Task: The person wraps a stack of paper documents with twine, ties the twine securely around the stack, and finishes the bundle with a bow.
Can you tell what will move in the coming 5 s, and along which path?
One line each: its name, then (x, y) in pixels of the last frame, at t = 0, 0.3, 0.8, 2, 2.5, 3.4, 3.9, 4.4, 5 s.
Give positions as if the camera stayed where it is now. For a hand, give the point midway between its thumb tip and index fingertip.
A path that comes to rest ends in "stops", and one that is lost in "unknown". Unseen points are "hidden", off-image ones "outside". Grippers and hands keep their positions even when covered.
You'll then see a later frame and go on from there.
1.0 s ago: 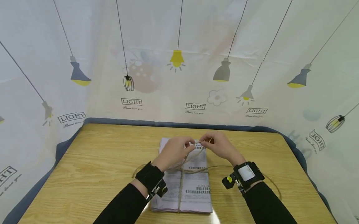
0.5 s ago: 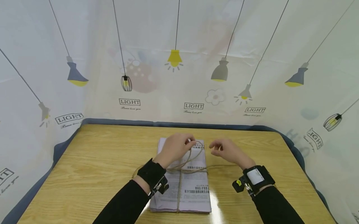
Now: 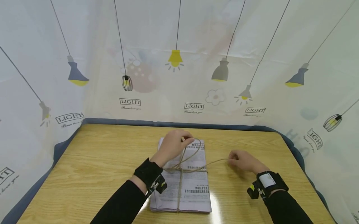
left hand: (194, 139) (195, 140) (192, 139) (176, 138) (173, 140) (179, 141) (155, 138) (141, 146) (163, 150)
right hand: (227, 159) (222, 145) (190, 131) (194, 139) (195, 140) (186, 149) (210, 143) (231, 146) (233, 143)

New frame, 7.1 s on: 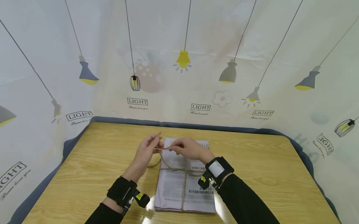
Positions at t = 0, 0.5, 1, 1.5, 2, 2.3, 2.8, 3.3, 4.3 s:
left hand: (162, 136) (170, 138) (175, 146) (174, 146) (176, 148) (176, 145) (175, 143) (170, 145) (170, 145)
right hand: (172, 146) (169, 149) (176, 142) (185, 137) (195, 138) (194, 143) (175, 151) (179, 156) (212, 156)

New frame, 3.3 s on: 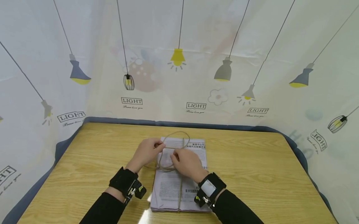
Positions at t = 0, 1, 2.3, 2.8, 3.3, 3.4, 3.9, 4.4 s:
left hand: (166, 144) (166, 145) (131, 150) (125, 157) (156, 158) (163, 161) (171, 163) (164, 164)
right hand: (175, 156) (208, 155) (254, 160) (255, 163) (210, 158) (199, 161) (187, 165) (197, 165)

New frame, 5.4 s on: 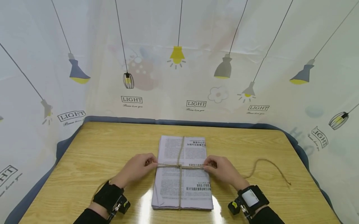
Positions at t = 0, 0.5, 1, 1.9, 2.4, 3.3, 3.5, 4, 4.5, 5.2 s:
left hand: (158, 162) (150, 160) (147, 150) (166, 136) (187, 137) (191, 145) stops
right hand: (203, 165) (210, 168) (211, 169) (209, 165) (193, 140) (205, 157) (217, 173) (223, 156) (201, 139) (193, 143)

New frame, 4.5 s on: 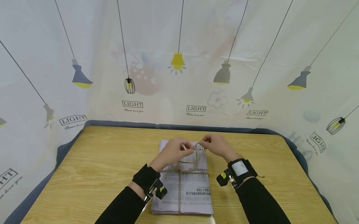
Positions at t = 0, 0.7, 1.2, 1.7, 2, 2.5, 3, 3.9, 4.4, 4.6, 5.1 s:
left hand: (193, 149) (191, 148) (180, 146) (167, 156) (166, 159) (166, 167) (175, 170) (151, 162) (167, 194) (175, 161) (186, 151)
right hand: (200, 143) (192, 147) (194, 148) (198, 148) (198, 146) (197, 143) (192, 141) (193, 142) (190, 141) stops

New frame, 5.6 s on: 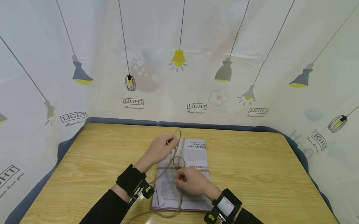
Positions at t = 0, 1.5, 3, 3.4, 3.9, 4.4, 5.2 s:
left hand: (178, 141) (169, 152) (177, 158) (177, 157) (174, 154) (176, 153) (174, 150)
right hand: (177, 179) (197, 162) (180, 161) (184, 156) (185, 155) (185, 152) (184, 150)

